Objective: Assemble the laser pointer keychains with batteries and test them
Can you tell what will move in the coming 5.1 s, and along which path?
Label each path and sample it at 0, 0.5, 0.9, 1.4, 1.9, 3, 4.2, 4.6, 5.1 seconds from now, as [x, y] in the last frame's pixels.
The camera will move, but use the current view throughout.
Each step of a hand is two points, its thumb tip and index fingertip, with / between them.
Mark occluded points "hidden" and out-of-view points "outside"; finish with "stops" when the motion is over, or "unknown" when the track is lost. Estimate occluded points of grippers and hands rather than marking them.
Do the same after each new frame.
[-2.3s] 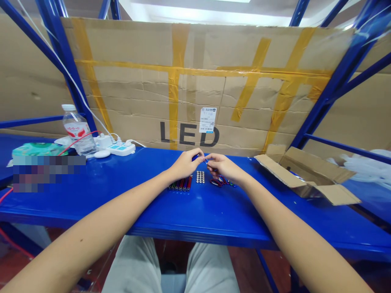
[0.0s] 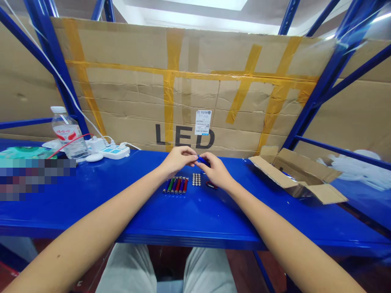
blue laser pointer: [202, 160] [202, 159] [205, 163] [204, 164] [205, 168] [206, 167] [209, 173] [209, 174] [207, 167]
left hand: [199, 157]/[198, 156] [198, 159]/[200, 159] [198, 163]/[200, 165] [200, 164]/[200, 165] [200, 167]/[201, 169] [200, 166]/[201, 168] [206, 173]/[210, 174] [208, 174]/[209, 176] [203, 166]/[207, 166]
right hand: [197, 162]/[198, 161] [199, 161]/[198, 161] [205, 165]/[203, 162] [203, 164]/[200, 167] [202, 168]/[207, 175] [202, 169]/[206, 166] [207, 173]/[208, 177] [209, 174]/[210, 178] [206, 166]/[207, 170]

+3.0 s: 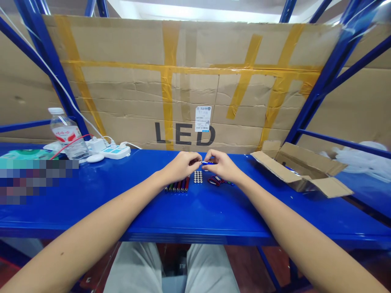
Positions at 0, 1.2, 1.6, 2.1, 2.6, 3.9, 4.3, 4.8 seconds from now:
blue laser pointer: [207, 164] [210, 170] [211, 171] [208, 164] [205, 163] [191, 154] stops
left hand: [201, 163]/[202, 165] [208, 170]/[211, 171] [209, 171]/[210, 173] [204, 163]/[208, 163] [205, 173]/[209, 152] [198, 156]/[196, 150] stops
right hand: [203, 166]/[207, 163] [209, 170]/[210, 174] [210, 171]/[211, 175] [207, 163]/[208, 167] [202, 154]/[199, 157] [200, 157]/[205, 159] [201, 160]/[204, 160] [202, 159]/[211, 160]

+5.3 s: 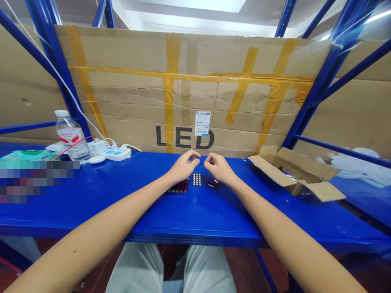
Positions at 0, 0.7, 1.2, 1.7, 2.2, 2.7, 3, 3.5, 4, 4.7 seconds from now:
blue laser pointer: [193, 160] [197, 163] [198, 164] [198, 164] hidden hidden hidden [197, 160] [202, 158] [205, 164]
left hand: [200, 160]/[201, 158] [200, 163]/[199, 164] [199, 164]/[199, 166] [198, 163]/[198, 165] [197, 164]/[197, 166] [199, 164]/[197, 165] [198, 163]/[197, 164] [196, 160]/[196, 156] [202, 161]/[205, 156] [181, 138]/[199, 144]
right hand: [205, 164]/[207, 165] [205, 163]/[206, 165] [203, 163]/[203, 166] [203, 163]/[203, 165] [202, 164]/[202, 165] [202, 165]/[202, 166] [203, 164]/[202, 166] [206, 161]/[209, 159] [202, 164]/[200, 171] [204, 163]/[202, 168]

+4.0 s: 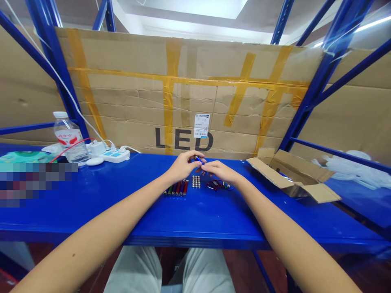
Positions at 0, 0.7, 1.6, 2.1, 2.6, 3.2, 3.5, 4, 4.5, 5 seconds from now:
blue laser pointer: [201, 160] [204, 166] [204, 168] [203, 169] [205, 168] [207, 167] stops
left hand: [201, 163]/[204, 158] [181, 139]/[198, 146] [178, 141]/[197, 149] [181, 142]/[199, 152] [179, 142]/[198, 150] [180, 142]/[197, 150] [179, 142]/[197, 151] [179, 142]/[197, 151] stops
right hand: [202, 166]/[199, 173] [203, 165]/[202, 170] [204, 167]/[202, 172] [203, 168]/[203, 174] [204, 167]/[204, 173] [206, 167]/[204, 172] [206, 166]/[204, 171] [208, 164]/[209, 168] [208, 163]/[210, 169] [207, 166]/[208, 173]

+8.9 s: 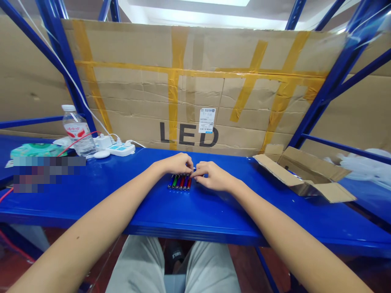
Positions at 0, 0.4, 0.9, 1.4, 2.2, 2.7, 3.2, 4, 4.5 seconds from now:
red laser pointer barrel: [189, 181] [191, 187] [205, 171] [218, 156] [216, 159] [214, 159] [209, 162] [207, 163] [211, 161]
left hand: [189, 172]/[191, 175] [192, 171]/[191, 174] [191, 160]/[192, 163] [198, 177]/[198, 180] [194, 176]/[198, 179] [193, 180]/[194, 182] [202, 160]/[204, 160] [204, 160]/[209, 158] [200, 162]/[204, 164]
right hand: [197, 177]/[190, 182] [196, 185]/[189, 190] [197, 201]/[203, 197] [218, 160]/[223, 160] [216, 162]/[221, 162] [216, 163]/[220, 163] [209, 166]/[210, 159] [206, 167]/[205, 166] [210, 163]/[205, 163]

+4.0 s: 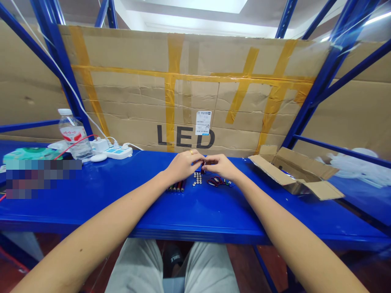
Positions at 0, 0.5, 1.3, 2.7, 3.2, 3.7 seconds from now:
left hand: [202, 161]/[206, 160] [197, 163]/[201, 165] [193, 180]/[193, 183] [193, 180]/[194, 184] [192, 186]/[191, 187] [193, 177]/[193, 179]

